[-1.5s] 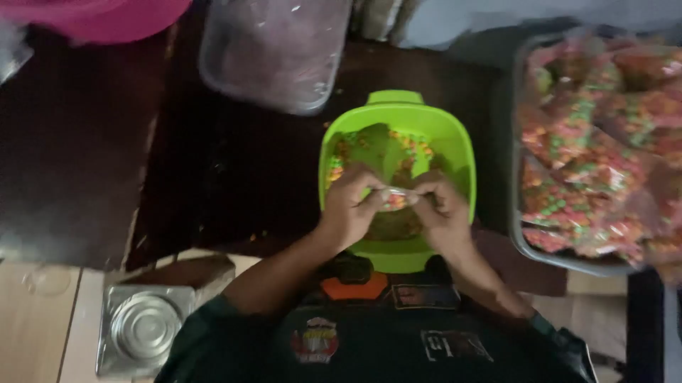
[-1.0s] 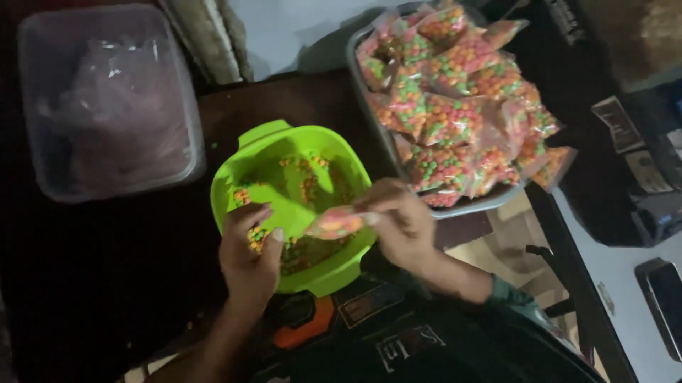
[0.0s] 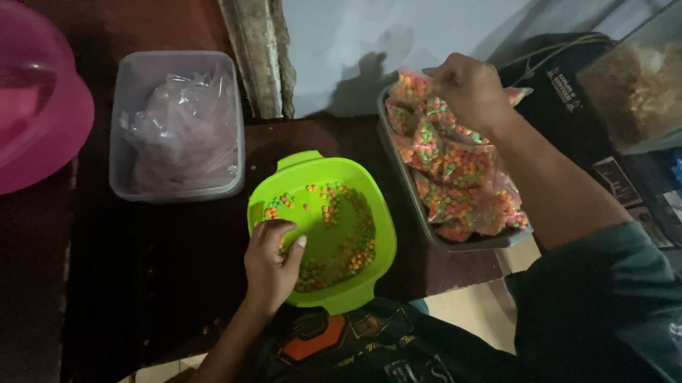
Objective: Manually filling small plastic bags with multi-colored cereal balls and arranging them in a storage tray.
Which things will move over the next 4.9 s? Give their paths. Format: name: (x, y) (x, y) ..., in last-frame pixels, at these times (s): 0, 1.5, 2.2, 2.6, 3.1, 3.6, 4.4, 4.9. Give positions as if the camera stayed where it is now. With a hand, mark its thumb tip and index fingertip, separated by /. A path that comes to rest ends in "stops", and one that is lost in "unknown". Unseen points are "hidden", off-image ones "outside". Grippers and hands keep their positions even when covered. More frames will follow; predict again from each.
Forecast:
small plastic bag packed with cereal balls: (413, 89) (407, 109) stops
small clear zip bag: hidden hidden hidden hidden (205, 170) (339, 242) (328, 248) (338, 256)
left hand: (301, 239)/(294, 225) (216, 174)/(205, 163) (182, 143)/(174, 142) (154, 142)/(161, 148) (207, 184)/(203, 178) (328, 248)/(325, 251) (322, 247)/(307, 223) (335, 262)/(328, 264)
right hand: (437, 83)/(438, 92) (345, 263)/(329, 258) (338, 265)/(329, 263) (336, 266)/(331, 263) (339, 258)/(330, 256) (343, 248)/(339, 242) (344, 243)/(342, 242) (348, 261)/(344, 258)

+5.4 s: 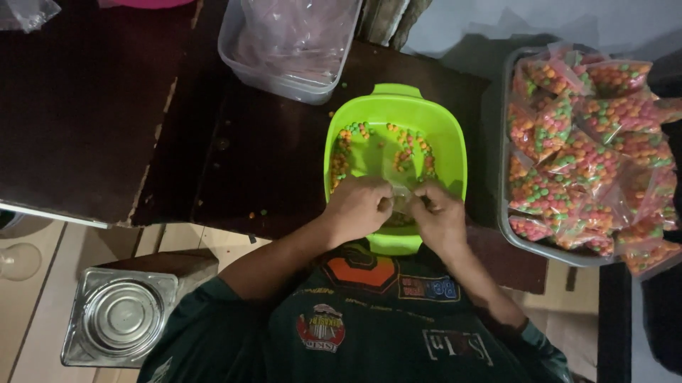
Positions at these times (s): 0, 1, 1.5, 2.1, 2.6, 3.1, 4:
small clear zip bag: (401, 198) (397, 192) (398, 204) (394, 202) (378, 167) (369, 163) (366, 161)
small translucent plastic spoon: (417, 163) (417, 163) (417, 163) (417, 163) hidden hidden (387, 211)
left hand: (388, 202)/(378, 209) (383, 189)/(381, 194) (395, 189)/(402, 179) (389, 205)/(401, 181) (389, 178)/(379, 148) (389, 179)/(370, 140) (387, 174)/(368, 136)
right hand: (413, 197)/(416, 194) (411, 197)/(399, 193) (398, 207)/(392, 193) (386, 227)/(380, 208) (399, 195)/(399, 179) (396, 206)/(404, 210) (389, 219)/(411, 226)

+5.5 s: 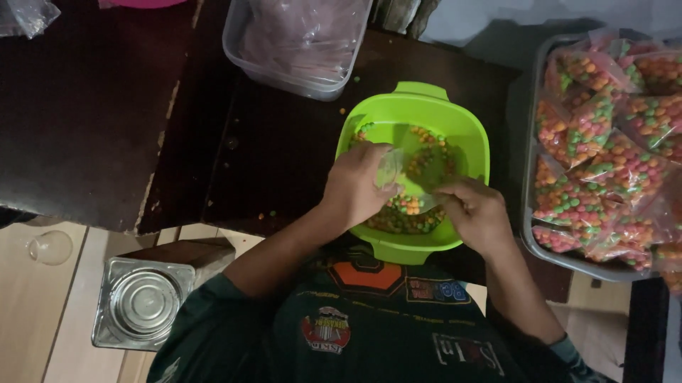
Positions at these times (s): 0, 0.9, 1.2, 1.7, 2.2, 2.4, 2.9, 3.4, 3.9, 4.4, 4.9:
small clear zip bag: (389, 169) (401, 185) (395, 189) (391, 172) (392, 177) (389, 172) (391, 178) (395, 188) (393, 186) (381, 167) (382, 166)
small translucent plastic spoon: (420, 203) (409, 181) (407, 190) (421, 169) (407, 214) (404, 214) (438, 187) (407, 181) (402, 183) (428, 157) (397, 205)
left hand: (396, 179)/(388, 143) (398, 201)/(408, 157) (400, 214)/(407, 163) (402, 181)/(395, 151) (400, 196)/(399, 157) (399, 186)/(395, 150) (397, 185)/(398, 156) (406, 212)/(409, 161) (403, 221)/(407, 169) (396, 175)/(385, 143) (401, 178)/(389, 141)
right hand: (441, 192)/(434, 186) (431, 183)/(416, 173) (417, 193)/(407, 186) (454, 183)/(441, 178) (414, 213)/(424, 216) (411, 203)/(411, 199) (466, 180)/(455, 180) (425, 177)/(410, 172) (417, 184)/(407, 185) (460, 164)/(448, 167) (408, 204)/(394, 198)

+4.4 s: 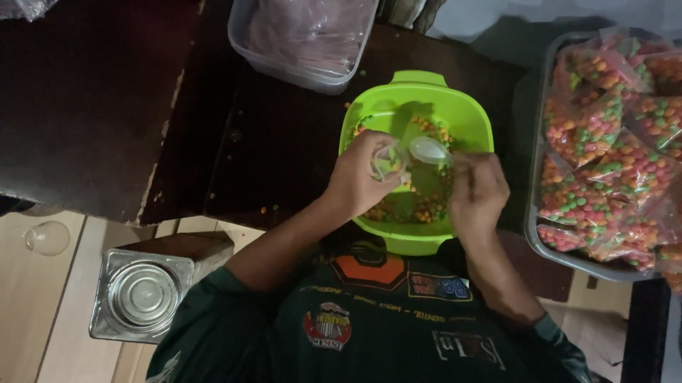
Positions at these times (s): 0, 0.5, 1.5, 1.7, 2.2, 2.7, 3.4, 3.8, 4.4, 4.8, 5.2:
small clear zip bag: (388, 163) (389, 162) (390, 165) (390, 165) (402, 180) (393, 165) (392, 166) (395, 168) (403, 181) (396, 173) (397, 171)
small translucent plastic spoon: (436, 153) (401, 202) (402, 201) (412, 202) (416, 175) (410, 189) (403, 205) (424, 189) (412, 179) (438, 161) (416, 211)
left hand: (403, 171)/(392, 138) (408, 174)/(396, 137) (404, 175)/(397, 141) (401, 172)/(396, 140) (401, 191)/(405, 158) (404, 171)/(396, 139) (404, 176)/(398, 142) (405, 172)/(400, 144) (406, 203)/(413, 155) (405, 181)/(402, 148) (407, 181)/(402, 146)
right hand: (467, 161)/(456, 164) (412, 201)/(399, 194) (418, 186)/(406, 184) (434, 180)/(421, 180) (448, 174)/(434, 176) (434, 188)/(432, 177) (417, 187)/(409, 184) (450, 170)/(438, 171) (432, 173)/(425, 181) (472, 169)/(453, 162) (429, 206)/(428, 202)

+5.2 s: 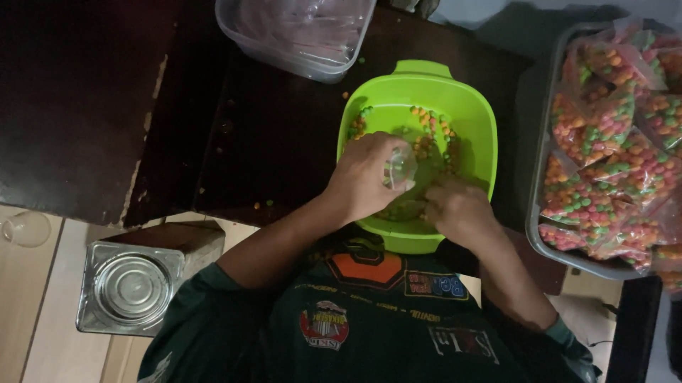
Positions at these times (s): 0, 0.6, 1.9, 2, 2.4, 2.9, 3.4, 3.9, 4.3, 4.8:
small translucent plastic spoon: (416, 207) (426, 200) (406, 202) (410, 199) (432, 195) (416, 176) hidden hidden hidden hidden
right hand: (429, 203)/(427, 198) (449, 190)/(438, 187) (424, 192)/(413, 187) (429, 187)/(419, 185) (464, 183)/(446, 184) (442, 177)/(431, 185) (467, 141)/(463, 136) (446, 152)/(438, 143) (436, 159)/(421, 146) (463, 150)/(457, 152)

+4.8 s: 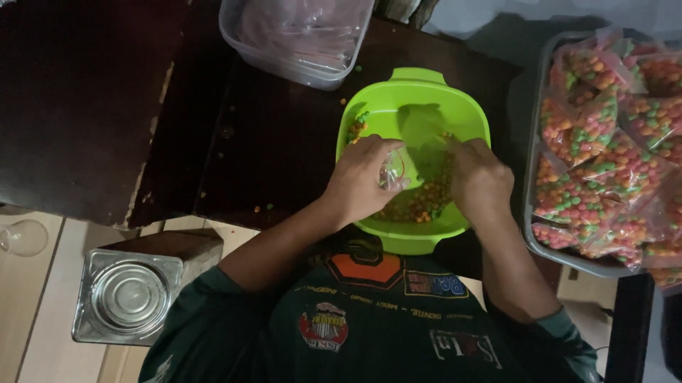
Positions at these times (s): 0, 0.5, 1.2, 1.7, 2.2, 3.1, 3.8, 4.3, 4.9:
small translucent plastic spoon: hidden (418, 203) (417, 203) (415, 174) (415, 185) (416, 203) (408, 181) hidden hidden
left hand: (406, 181)/(401, 146) (406, 181)/(401, 147) (402, 175)/(400, 142) (407, 189)/(403, 148) (398, 179)/(401, 144) (395, 177)/(399, 144) (406, 195)/(407, 156) (404, 190)/(410, 153) (402, 170)/(398, 134)
right hand: (458, 152)/(452, 154) (434, 204)/(432, 200) (438, 189)/(427, 186) (445, 178)/(429, 175) (429, 195)/(416, 188) (444, 187)/(432, 184) (437, 178)/(419, 178) (424, 181)/(411, 182) (432, 181)/(424, 178)

